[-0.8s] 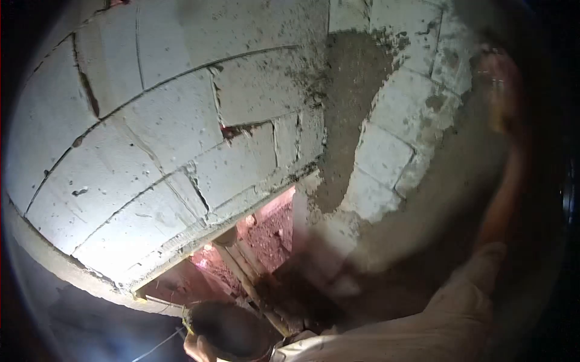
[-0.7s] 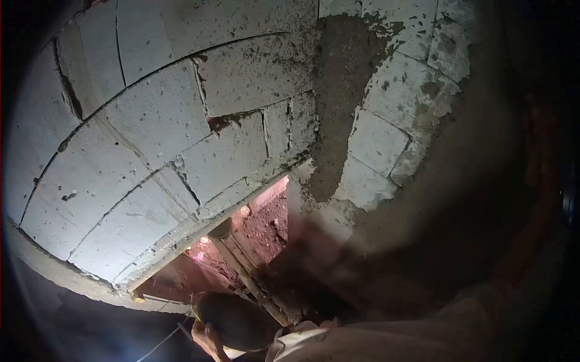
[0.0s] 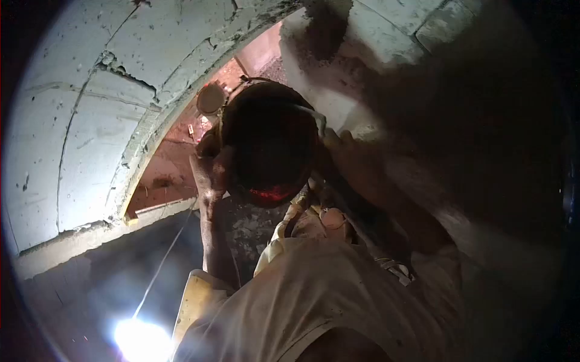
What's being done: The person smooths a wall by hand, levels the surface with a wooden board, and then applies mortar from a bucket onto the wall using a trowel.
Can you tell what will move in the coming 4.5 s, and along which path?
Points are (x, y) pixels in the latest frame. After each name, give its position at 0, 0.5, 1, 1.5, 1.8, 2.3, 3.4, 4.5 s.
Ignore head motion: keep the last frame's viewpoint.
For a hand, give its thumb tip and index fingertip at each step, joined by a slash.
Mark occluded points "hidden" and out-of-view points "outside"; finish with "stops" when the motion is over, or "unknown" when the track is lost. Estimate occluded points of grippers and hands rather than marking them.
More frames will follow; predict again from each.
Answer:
mortar bucket with yellow rim: (268, 143) (284, 158) (284, 170) (288, 159) (284, 156) (283, 151) (284, 154) (290, 152)
steel trowel with wooden handle: (313, 122) (309, 150) (313, 175) (313, 155) (296, 150) (287, 143) (288, 145) (295, 140)
left hand: (230, 145)/(227, 125) (254, 153)/(255, 139) (267, 171)/(264, 166) (279, 158)/(276, 154) (272, 153)/(270, 149) (272, 139)/(268, 136) (273, 143)/(271, 140) (281, 140)/(279, 139)
right hand: (338, 150)/(332, 131) (329, 172)/(322, 157) (330, 193)/(330, 182) (322, 171)/(324, 163) (307, 163)/(308, 156) (294, 151)/(294, 147) (297, 154)/(294, 150) (301, 150)/(298, 143)

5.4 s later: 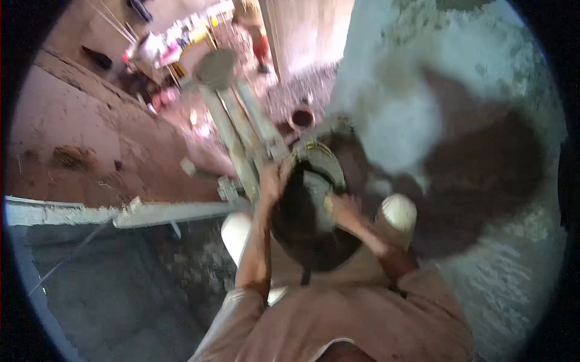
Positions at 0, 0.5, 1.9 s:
steel trowel with wooden handle: (319, 188) (321, 175) (333, 185)
left hand: (291, 159)/(288, 158) (295, 158)/(292, 154) (312, 157)/(306, 153)
right hand: (329, 203)/(331, 198) (333, 199)/(328, 187) (341, 205)/(342, 197)

